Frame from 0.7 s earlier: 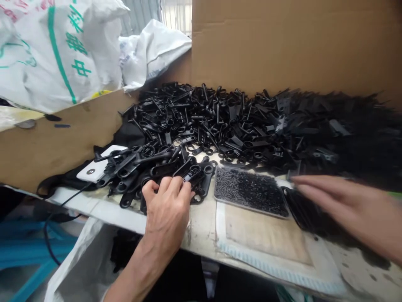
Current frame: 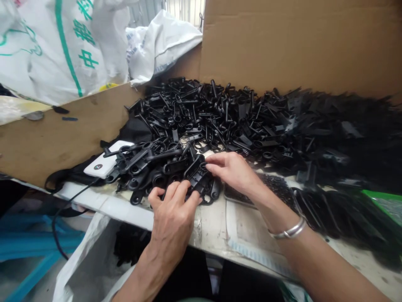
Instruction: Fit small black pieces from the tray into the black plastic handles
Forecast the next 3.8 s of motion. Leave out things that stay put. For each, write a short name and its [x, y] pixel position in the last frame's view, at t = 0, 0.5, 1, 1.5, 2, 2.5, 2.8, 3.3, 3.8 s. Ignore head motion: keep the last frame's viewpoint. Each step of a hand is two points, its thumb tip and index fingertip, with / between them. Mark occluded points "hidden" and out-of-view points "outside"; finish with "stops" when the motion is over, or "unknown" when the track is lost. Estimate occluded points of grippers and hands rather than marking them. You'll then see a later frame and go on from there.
black plastic handle with ring end: [195, 166] [210, 174] [257, 218] [269, 238] [268, 241] [264, 240] [258, 237] [250, 231] [250, 231]
left hand: [199, 195]/[200, 196] [206, 196]/[209, 187] [253, 232]/[258, 223] [264, 245]/[268, 235] [265, 251]/[270, 245] [261, 252]/[267, 249] [252, 239]/[260, 242] [228, 200]/[230, 209] [244, 187]/[247, 198]
right hand: [208, 166]/[202, 165] [223, 173]/[220, 166] [277, 220]/[267, 205] [293, 245]/[279, 242] [292, 249]/[285, 252] [290, 251]/[279, 249] [285, 245]/[269, 242] [264, 193]/[259, 192] [269, 194]/[263, 197]

